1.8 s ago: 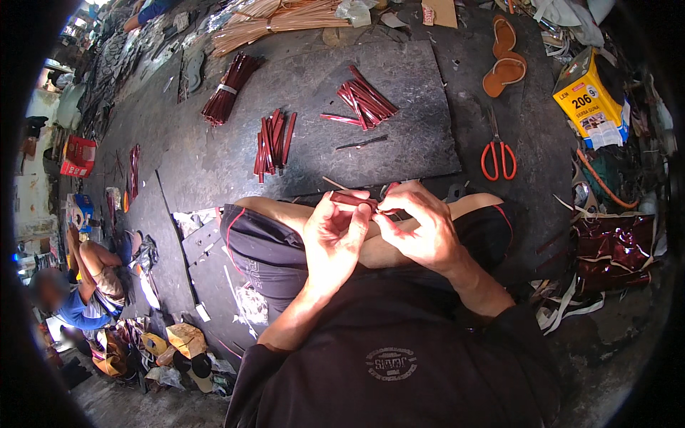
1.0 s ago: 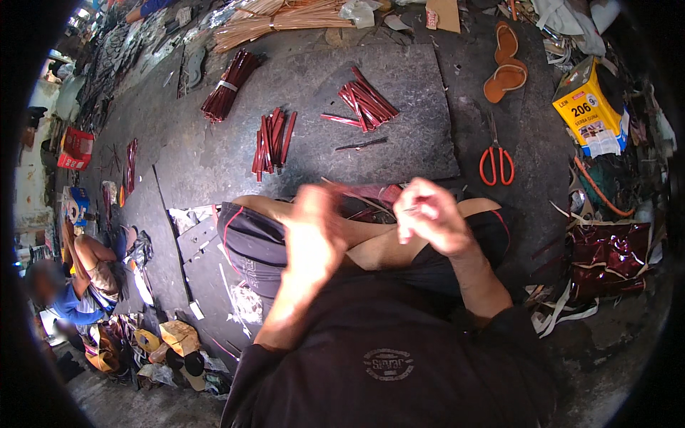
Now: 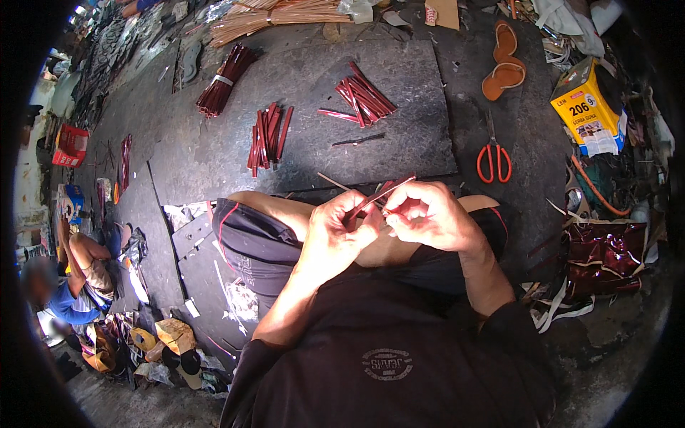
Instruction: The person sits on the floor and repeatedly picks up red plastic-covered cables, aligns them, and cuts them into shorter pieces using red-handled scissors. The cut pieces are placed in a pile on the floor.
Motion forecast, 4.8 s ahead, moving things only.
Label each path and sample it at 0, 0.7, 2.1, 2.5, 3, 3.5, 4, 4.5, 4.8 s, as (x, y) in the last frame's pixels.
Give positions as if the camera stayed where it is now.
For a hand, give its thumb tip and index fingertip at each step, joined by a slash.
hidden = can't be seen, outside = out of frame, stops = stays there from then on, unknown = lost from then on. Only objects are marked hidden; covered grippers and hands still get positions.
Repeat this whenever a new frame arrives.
glossy dark red strap: (377, 197) (356, 182) (342, 181) (346, 166) (354, 166) (358, 167) stops
small silver metal buckle: (384, 212) (374, 199) (394, 179) (372, 154) (358, 158) (364, 160) stops
left hand: (379, 219)/(374, 217) (370, 200)/(369, 205) (335, 180)/(350, 174) (340, 165)/(344, 157) (337, 163)/(348, 158) (342, 164)/(352, 160) (343, 164)/(352, 161) (343, 163)/(355, 162) (343, 162)/(355, 154)
right hand: (390, 226)/(388, 213) (382, 209)/(379, 190) (403, 187)/(397, 174) (382, 158)/(380, 150) (370, 158)/(364, 154) (374, 162)/(370, 157) (379, 161)/(375, 156) stops

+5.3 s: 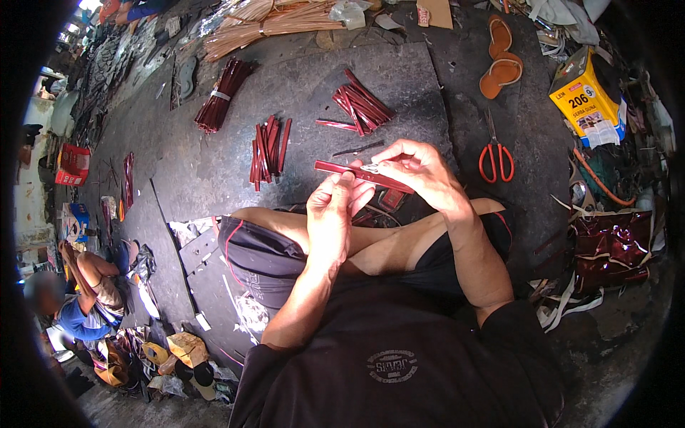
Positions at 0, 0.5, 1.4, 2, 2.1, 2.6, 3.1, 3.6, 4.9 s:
glossy dark red strap: (364, 175) (364, 175) (363, 175) (365, 175) (364, 174) (358, 172) (349, 171) (352, 167) (359, 166)
small silver metal buckle: (370, 168) (371, 167) (371, 168) (373, 168) (372, 167) (393, 162) (390, 162) (370, 175) (366, 174)
left hand: (348, 174)/(356, 165) (347, 173)/(357, 165) (346, 174)/(356, 164) (348, 173)/(357, 163) (347, 174)/(356, 163) (344, 174)/(352, 170) (342, 175)/(343, 164) (340, 177)/(349, 167) (364, 188)/(347, 168)
right hand: (382, 167)/(376, 162) (382, 166)/(376, 162) (382, 167)/(377, 162) (383, 167)/(378, 162) (383, 167)/(377, 162) (398, 162)/(404, 157) (397, 170)/(393, 158) (380, 182)/(377, 173) (377, 182)/(379, 169)

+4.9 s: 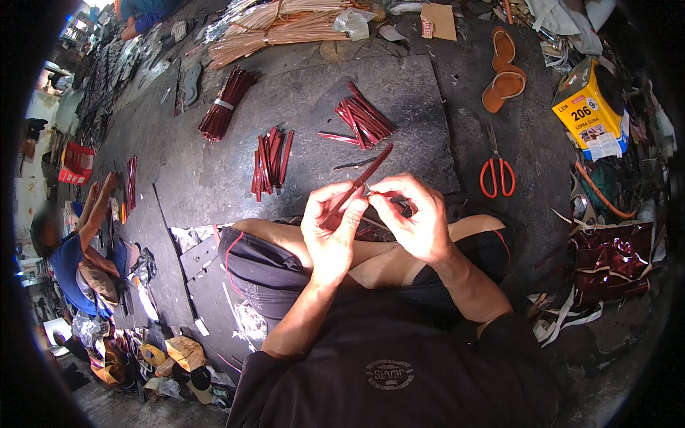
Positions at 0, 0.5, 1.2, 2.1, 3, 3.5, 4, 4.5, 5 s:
glossy dark red strap: (358, 184) (360, 189) (362, 209) (361, 210) (367, 228) (365, 220) (365, 218) (354, 215) (353, 215)
small silver metal buckle: (365, 192) (366, 195) (364, 215) (368, 216) (371, 227) (368, 222) (367, 221) (363, 219) (359, 218)
left hand: (363, 205)/(346, 185) (364, 211)/(346, 191) (362, 228)/(360, 205) (359, 229)/(352, 202) (366, 238)/(358, 223) (356, 228)/(354, 214) (360, 224)/(357, 210) (347, 223)/(345, 212) (350, 224)/(347, 203)
right hand: (375, 200)/(378, 187) (376, 204)/(375, 192) (373, 217)/(373, 197) (374, 225)/(376, 206) (379, 241)/(383, 222) (381, 230)/(385, 208) (373, 230)/(379, 210) (361, 223)/(369, 205) (373, 228)/(371, 206)

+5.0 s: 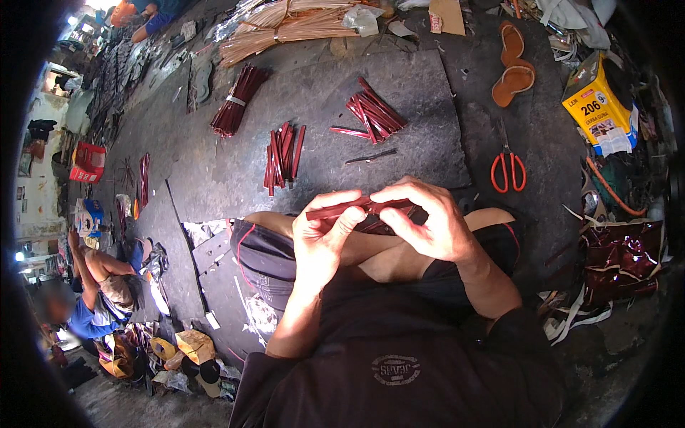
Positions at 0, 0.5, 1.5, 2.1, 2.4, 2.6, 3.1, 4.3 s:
glossy dark red strap: (364, 205) (372, 210) (360, 197) (365, 213) (363, 202) (361, 204) (358, 204) (334, 185)
left hand: (361, 215)/(358, 194) (365, 215)/(360, 204) (349, 200)/(354, 190) (368, 215)/(362, 206) (359, 207)/(358, 192) (355, 206)/(350, 189) (359, 209)/(347, 186) (332, 194)/(335, 194)
right hand: (384, 219)/(381, 196) (381, 215)/(381, 201) (381, 205)/(380, 188) (382, 223)/(387, 212) (385, 212)/(386, 198) (380, 211)/(380, 193) (375, 212)/(370, 197) (355, 192)/(348, 182)

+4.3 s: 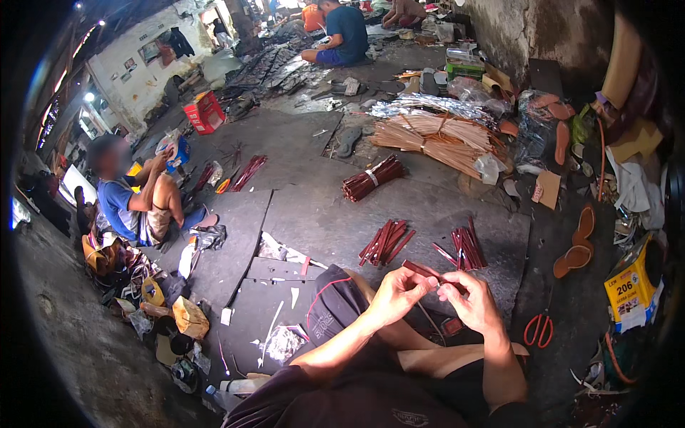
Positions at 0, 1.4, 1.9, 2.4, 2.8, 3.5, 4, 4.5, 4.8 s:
left hand: (432, 282)/(431, 283) (431, 273)/(434, 273) (435, 278)/(437, 275) (438, 279)/(440, 272) (439, 280)/(442, 275) (439, 285)/(438, 275) (436, 280)/(435, 272) (438, 279)/(439, 275) (437, 284)/(437, 279)

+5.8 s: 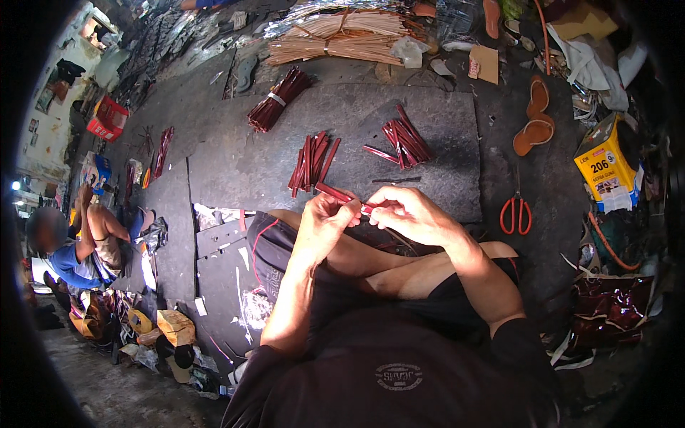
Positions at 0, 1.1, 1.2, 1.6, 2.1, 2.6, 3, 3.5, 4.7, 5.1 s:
glossy dark red strap: (360, 207) (355, 193) (356, 193) (374, 164) (374, 153) (361, 168) (364, 201) (370, 207) (364, 197) (372, 196)
small silver metal buckle: (365, 210) (355, 193) (356, 193) (375, 163) (373, 151) (361, 167) (369, 203) (374, 209) (367, 198) hidden
left hand: (357, 203)/(359, 203) (342, 193)/(335, 185) (337, 189)/(335, 182) (331, 189)/(341, 179) (352, 190)/(364, 181) (316, 179)/(347, 169) (355, 196)/(358, 189) (364, 206)/(363, 193) (344, 190)/(355, 196) (368, 202)/(368, 193)
right hand: (374, 214)/(370, 211) (397, 191)/(392, 190) (399, 192)/(395, 192) (416, 176)/(404, 176) (396, 186)/(384, 184) (396, 190)/(388, 196) (383, 218)/(381, 203) (383, 217)/(385, 215) (379, 208)/(379, 190) (378, 209)/(383, 196)

